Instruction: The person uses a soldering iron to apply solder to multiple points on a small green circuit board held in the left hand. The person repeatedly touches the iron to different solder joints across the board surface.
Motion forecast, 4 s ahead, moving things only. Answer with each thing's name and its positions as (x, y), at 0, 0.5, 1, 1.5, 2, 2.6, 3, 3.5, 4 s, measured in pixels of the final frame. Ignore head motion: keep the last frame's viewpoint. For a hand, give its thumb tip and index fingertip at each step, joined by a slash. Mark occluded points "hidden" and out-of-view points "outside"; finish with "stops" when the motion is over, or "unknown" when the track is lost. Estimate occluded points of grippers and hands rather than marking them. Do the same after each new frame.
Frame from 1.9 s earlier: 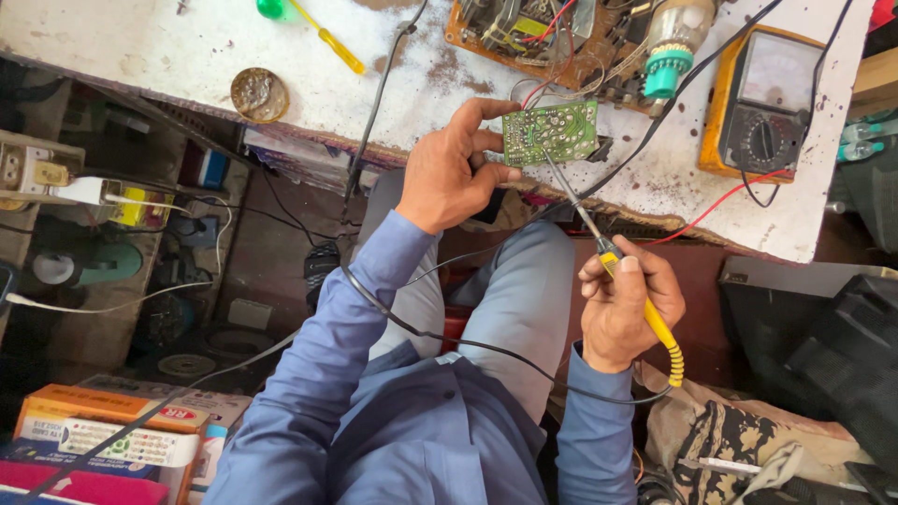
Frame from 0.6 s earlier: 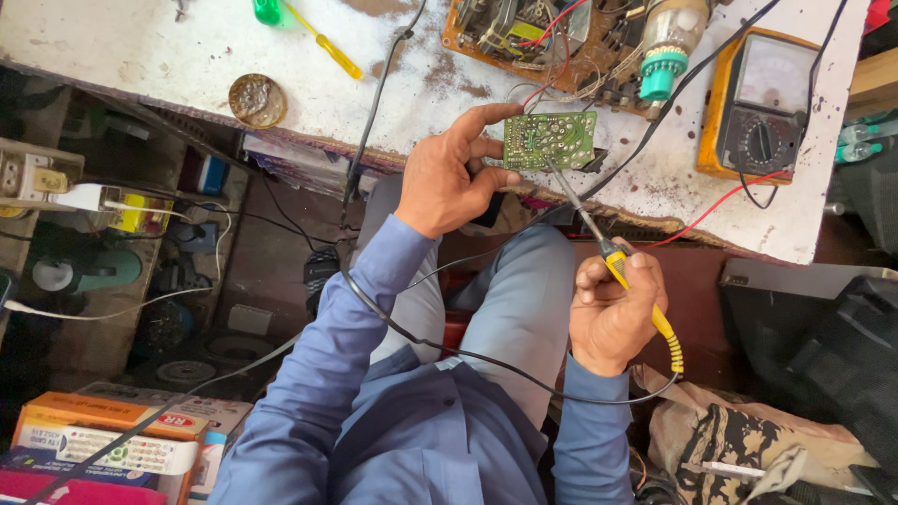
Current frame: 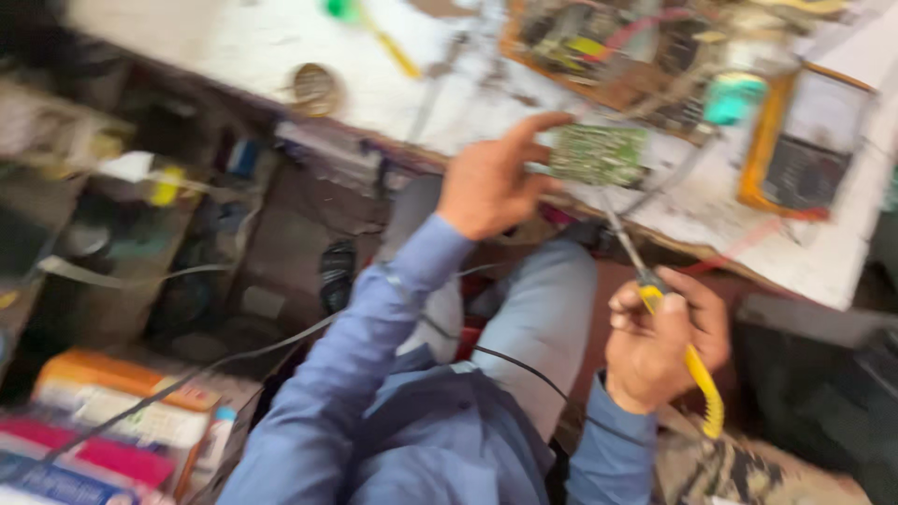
small green circuit board: (598, 154) (641, 174) (607, 154) (615, 164) (619, 164) (618, 163) (621, 173) (622, 171) (617, 167)
yellow-handled soldering iron: (654, 297) (450, 174) (384, 105) (414, 26) (390, 46) (392, 66) (438, 42) (622, 290) (699, 255)
small yellow screwdriver: (390, 46) (390, 46) (390, 46) (378, 35) (357, 92) (360, 102) (391, 84) (558, 288) (638, 232)
left hand: (558, 185)/(564, 114) (574, 205)/(585, 142) (565, 175)/(577, 119) (582, 194)/(601, 125) (560, 208)/(571, 147) (554, 203)/(567, 151) (550, 200)/(566, 148) (582, 199)/(594, 132) (572, 194)/(588, 129)
right hand: (677, 300)/(670, 276) (433, 163)/(436, 144) (363, 101)/(376, 71) (410, 64)/(404, 46) (378, 93)/(370, 70) (376, 95)/(373, 80) (404, 78)/(409, 56) (579, 301)/(607, 287) (640, 244)/(677, 252)

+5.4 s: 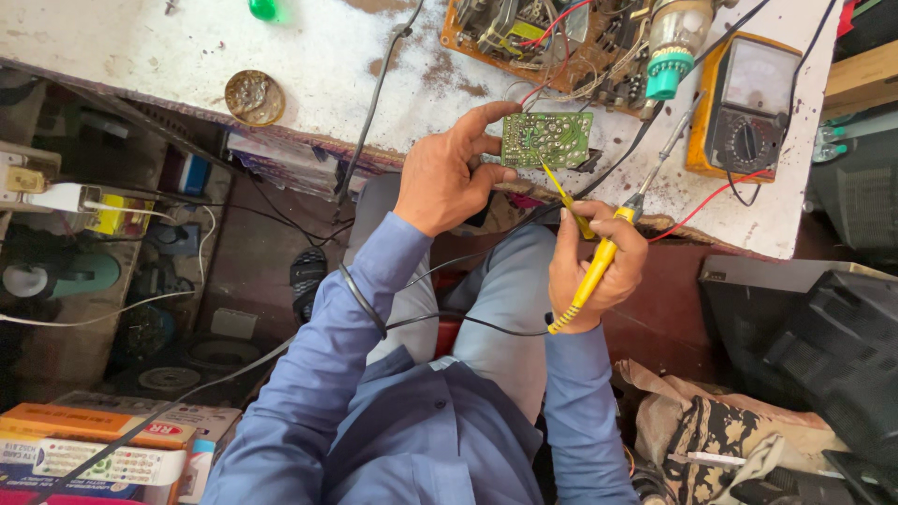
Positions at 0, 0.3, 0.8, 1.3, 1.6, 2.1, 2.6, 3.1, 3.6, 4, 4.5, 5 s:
small green circuit board: (546, 139) (545, 139) (545, 138) (546, 141) (629, 178) (804, 300) (535, 151) (524, 156) stops
yellow-handled soldering iron: (623, 217) (635, 218) (629, 210) (629, 211) (628, 318) (633, 144) (578, 239) (621, 279) (604, 269) stops
small yellow screwdriver: (568, 202) (573, 200) (568, 197) (568, 198) (570, 285) (434, 183) (295, 80) stops
left hand: (506, 174)/(509, 106) (506, 174)/(509, 104) (506, 173)/(509, 103) (508, 179)/(509, 106) (588, 207)/(594, 140) (650, 248)/(654, 225) (500, 192)/(489, 137) (484, 183)/(495, 116) stops
right hand: (565, 212)/(601, 225) (573, 211)/(611, 222) (571, 210)/(608, 214) (573, 208)/(606, 215) (569, 281)/(600, 299) (604, 170)/(610, 151) (614, 261)/(588, 207) (627, 288)/(636, 269) (613, 271)/(619, 256) stops

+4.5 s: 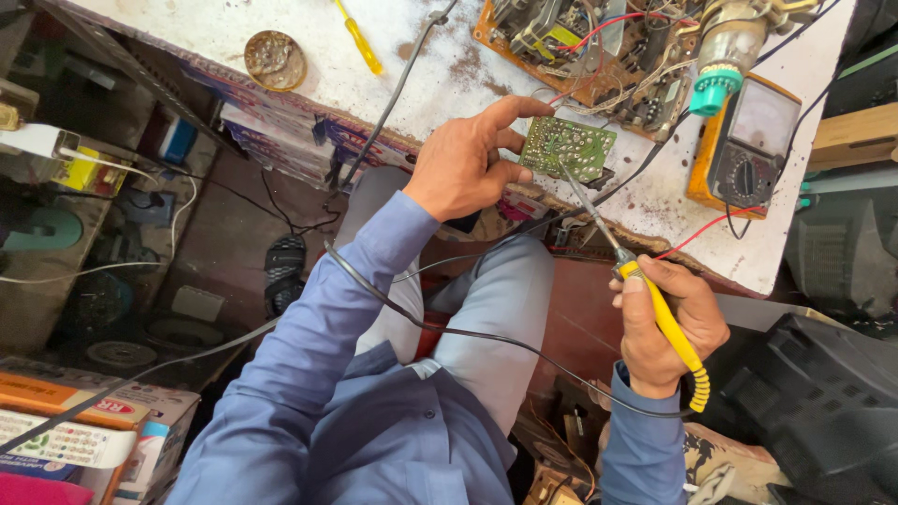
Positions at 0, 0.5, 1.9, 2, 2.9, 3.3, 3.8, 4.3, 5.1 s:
yellow-handled soldering iron: (630, 271) (624, 272) (624, 271) (625, 272) (639, 276) (651, 285) (656, 276) (649, 275) (640, 271)
right hand: (637, 279)/(649, 263) (632, 278)/(643, 262) (631, 278)/(642, 264) (632, 278)/(642, 264) (649, 283)/(658, 272) (659, 290)/(669, 281) (668, 280)/(668, 273) (661, 281)/(662, 272) (651, 273)/(651, 267)

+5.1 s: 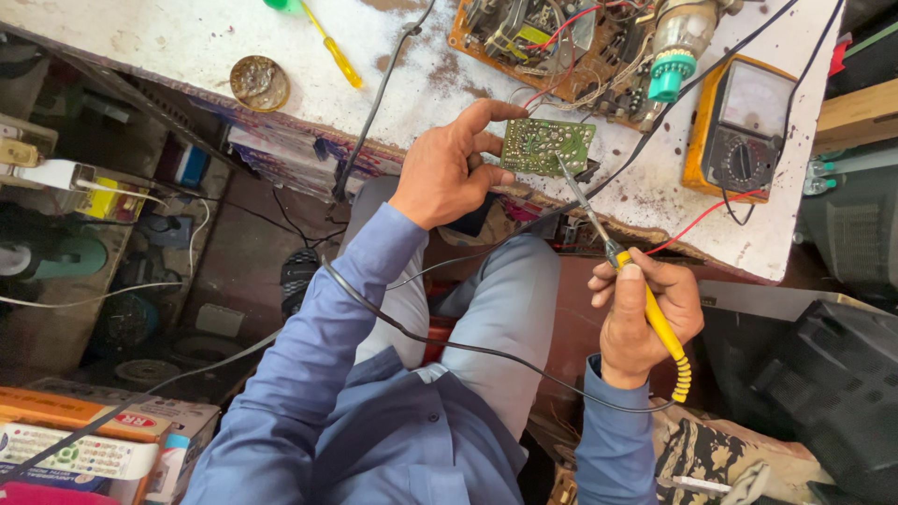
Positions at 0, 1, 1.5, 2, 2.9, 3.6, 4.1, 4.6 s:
yellow-handled soldering iron: (624, 262) (631, 258) (598, 277) (588, 275) (612, 273) stops
right hand: (634, 264)/(635, 258) (658, 255)/(644, 256) (605, 283)/(614, 267) (592, 280)/(604, 266) (624, 277)/(625, 267) (624, 270)/(620, 261) stops

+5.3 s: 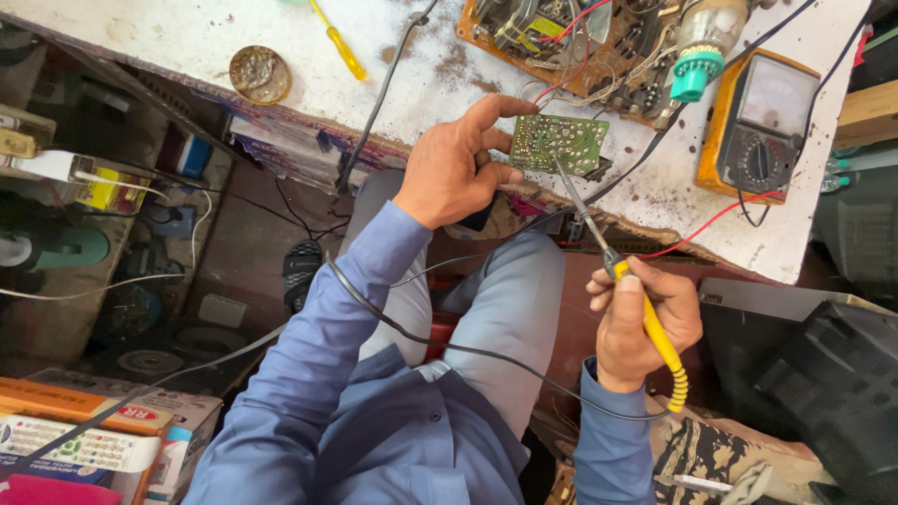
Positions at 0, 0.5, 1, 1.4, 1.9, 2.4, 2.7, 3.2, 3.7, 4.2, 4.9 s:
yellow-handled soldering iron: (622, 272) (601, 271) (606, 272) (605, 271) (614, 272) (613, 278) (617, 278) (606, 280) (616, 276) (613, 267) (609, 250)
right hand: (636, 275)/(636, 264) (609, 279)/(618, 263) (615, 280)/(624, 266) (613, 278)/(622, 262) (621, 280)/(632, 266) (625, 284)/(628, 271) (631, 282)/(632, 272) (617, 287)/(620, 272) (627, 281)/(630, 268) (625, 274)/(628, 260) (625, 257)/(623, 243)

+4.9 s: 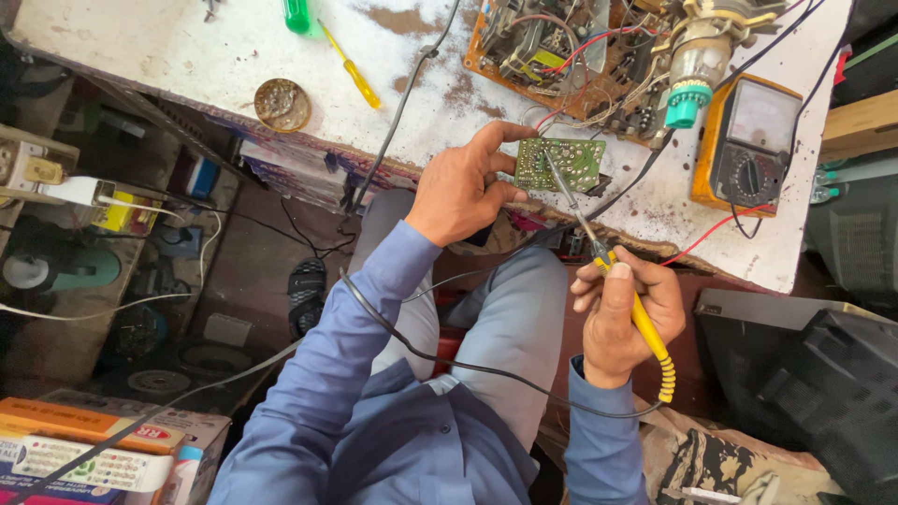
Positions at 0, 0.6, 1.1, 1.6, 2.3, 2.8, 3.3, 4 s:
small green circuit board: (560, 164) (559, 164) (559, 164) (560, 164) (563, 165) (562, 164) (561, 165) (596, 174)
yellow-handled soldering iron: (609, 261) (606, 260) (611, 262) (615, 265) (655, 278) (652, 277) (650, 277) (723, 340)
left hand: (519, 196)/(526, 131) (520, 196)/(527, 132) (520, 196)/(527, 131) (520, 196)/(527, 131) (522, 194)/(531, 132) (521, 194)/(529, 131) (519, 194)/(527, 131) (558, 202)/(567, 131)

